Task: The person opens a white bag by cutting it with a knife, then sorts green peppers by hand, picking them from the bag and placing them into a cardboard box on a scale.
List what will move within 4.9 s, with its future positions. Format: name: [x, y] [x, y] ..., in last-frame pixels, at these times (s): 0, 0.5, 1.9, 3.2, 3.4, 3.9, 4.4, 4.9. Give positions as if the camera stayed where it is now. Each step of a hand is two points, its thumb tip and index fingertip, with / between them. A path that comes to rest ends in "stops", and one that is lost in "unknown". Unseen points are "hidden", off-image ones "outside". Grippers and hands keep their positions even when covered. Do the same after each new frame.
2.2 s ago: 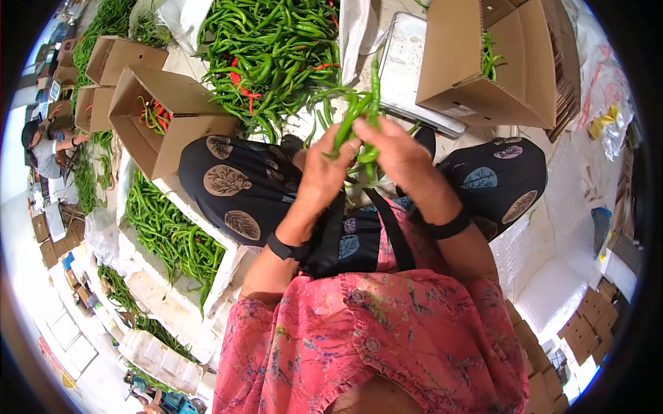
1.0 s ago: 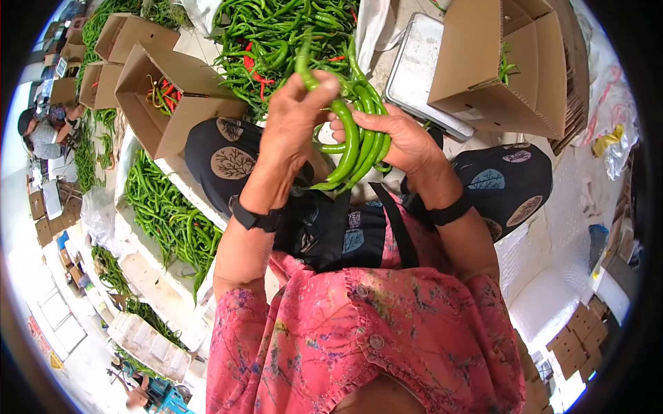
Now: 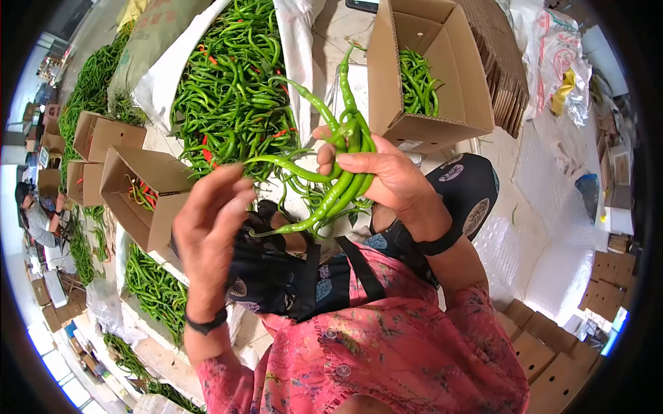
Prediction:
bunch of long green peppers: hidden hidden hidden [165, 120] [202, 130] [276, 175] [309, 189] [336, 183]
curved green pepper: hidden hidden hidden hidden hidden hidden [302, 213] [212, 239]
left hand: [240, 197]/[232, 170] [313, 139]/[315, 126] [229, 150]/[214, 129] [160, 128]/[179, 104] [216, 151]/[211, 115] [285, 193]/[273, 162] [284, 197]/[287, 184] [175, 233]/[178, 206]
right hand: [345, 159]/[318, 133] [333, 150]/[313, 132] [346, 121]/[341, 114] [302, 176]/[296, 178] [274, 162]/[272, 152] [295, 194]/[290, 179] [306, 180]/[296, 178] [328, 173]/[317, 164]

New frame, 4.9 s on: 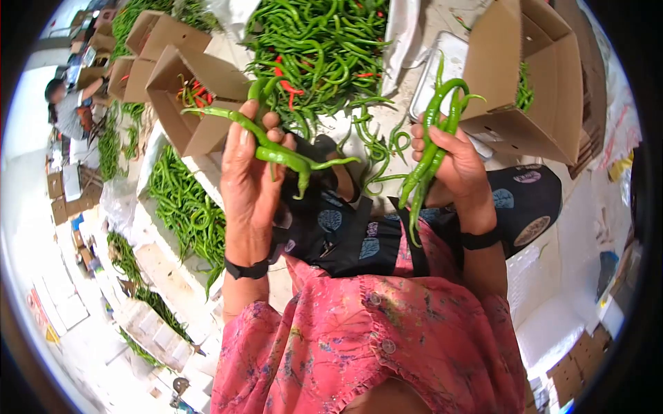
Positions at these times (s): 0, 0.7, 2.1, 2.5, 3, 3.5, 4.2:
bunch of long green peppers: [435, 143] [409, 151] [417, 137] [418, 138] [389, 142] [388, 131] [498, 70]
curved green pepper: [282, 156] [138, 213] hidden hidden hidden hidden hidden
left hand: [239, 137]/[249, 107] [151, 222]/[129, 213] [395, 175]/[394, 142] [401, 135]/[399, 120] [387, 128]/[398, 120] [378, 112]/[403, 100] [507, 54]/[507, 52]
right hand: [433, 129]/[420, 115] [406, 145]/[390, 127] [413, 140]/[404, 115] [409, 134]/[403, 113] [427, 139]/[416, 123] [456, 134]/[436, 134] [473, 141]/[453, 138]

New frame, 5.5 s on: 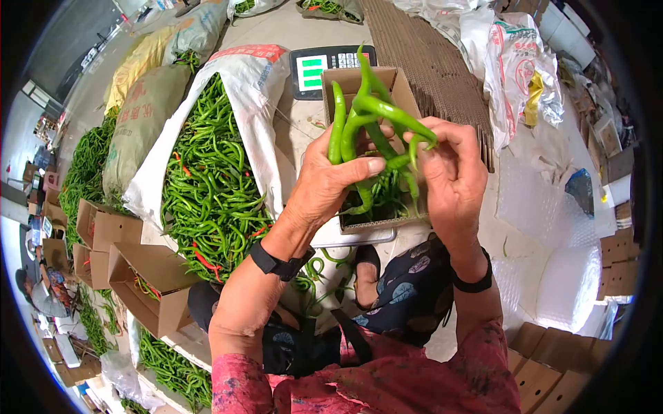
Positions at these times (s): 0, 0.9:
bunch of long green peppers: [365, 129] [365, 114]
slender green pepper: [412, 155] [427, 167]
left hand: [383, 163]/[377, 124] [382, 121]/[377, 105]
right hand: [419, 151]/[424, 136] [422, 151]/[409, 150]

